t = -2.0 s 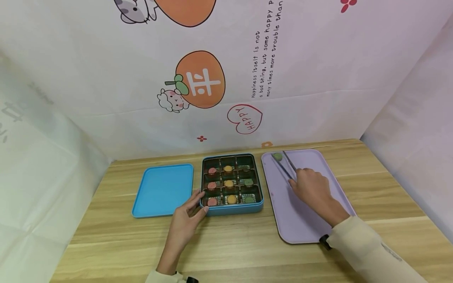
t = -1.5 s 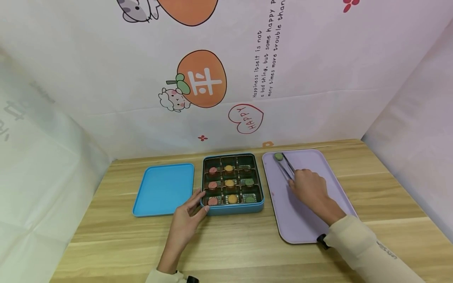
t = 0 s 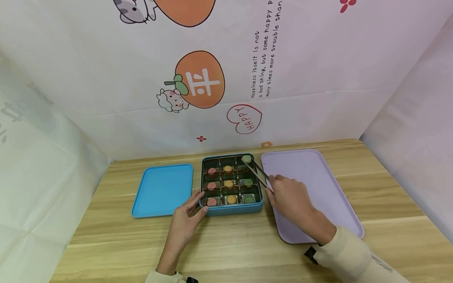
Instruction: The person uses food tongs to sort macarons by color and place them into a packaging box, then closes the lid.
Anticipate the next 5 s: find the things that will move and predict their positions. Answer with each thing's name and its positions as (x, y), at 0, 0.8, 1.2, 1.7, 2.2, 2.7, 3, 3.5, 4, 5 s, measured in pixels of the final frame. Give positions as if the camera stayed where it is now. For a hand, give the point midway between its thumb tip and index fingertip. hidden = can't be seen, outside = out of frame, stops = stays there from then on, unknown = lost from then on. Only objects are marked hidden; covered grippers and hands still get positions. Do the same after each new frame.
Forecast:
metal food tongs: (267, 182) (264, 184) (264, 185) (265, 184) (295, 175) (346, 182) (359, 188) (361, 187) stops
right hand: (273, 185) (271, 189) (271, 189) (274, 189) (300, 179) (349, 189) (360, 193) (365, 194) (364, 190) (319, 175)

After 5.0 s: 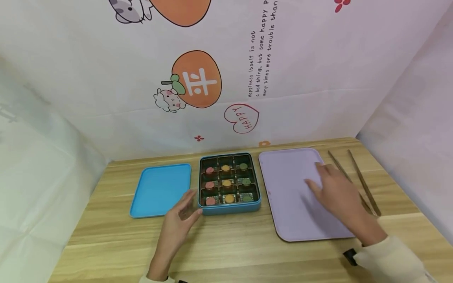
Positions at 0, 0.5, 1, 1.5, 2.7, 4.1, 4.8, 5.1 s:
blue square lid: (162, 189) (162, 189) (162, 189) (162, 189) (155, 196) (145, 201) (155, 195) (160, 189)
left hand: (203, 200) (176, 209) (154, 214) (149, 210) (143, 217) (117, 222) (126, 214) (128, 207)
right hand: (316, 173) (229, 209) (180, 221) (179, 206) (176, 208) (181, 202) (197, 191) (205, 184)

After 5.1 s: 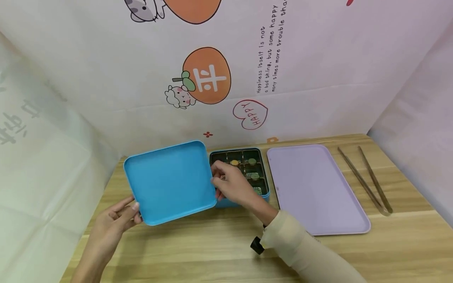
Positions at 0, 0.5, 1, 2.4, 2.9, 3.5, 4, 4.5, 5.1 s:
blue square lid: (171, 182) (191, 168) (224, 173) (238, 172) stops
left hand: (141, 199) (161, 181) (197, 178) (223, 187) (222, 188) (224, 191) (226, 191) (224, 192) (235, 180)
right hand: (214, 178) (234, 162) (261, 160) (268, 180) (264, 184) (261, 188) (261, 188) (261, 189) (248, 178)

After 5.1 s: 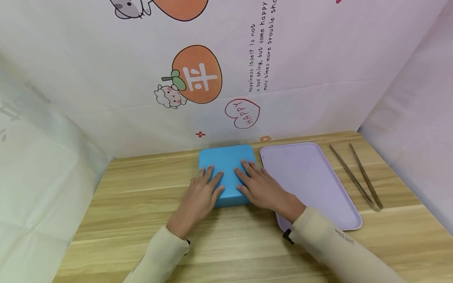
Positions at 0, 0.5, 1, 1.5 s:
left hand: (228, 180) (231, 165) stops
right hand: (241, 178) (233, 166) (233, 163) unknown

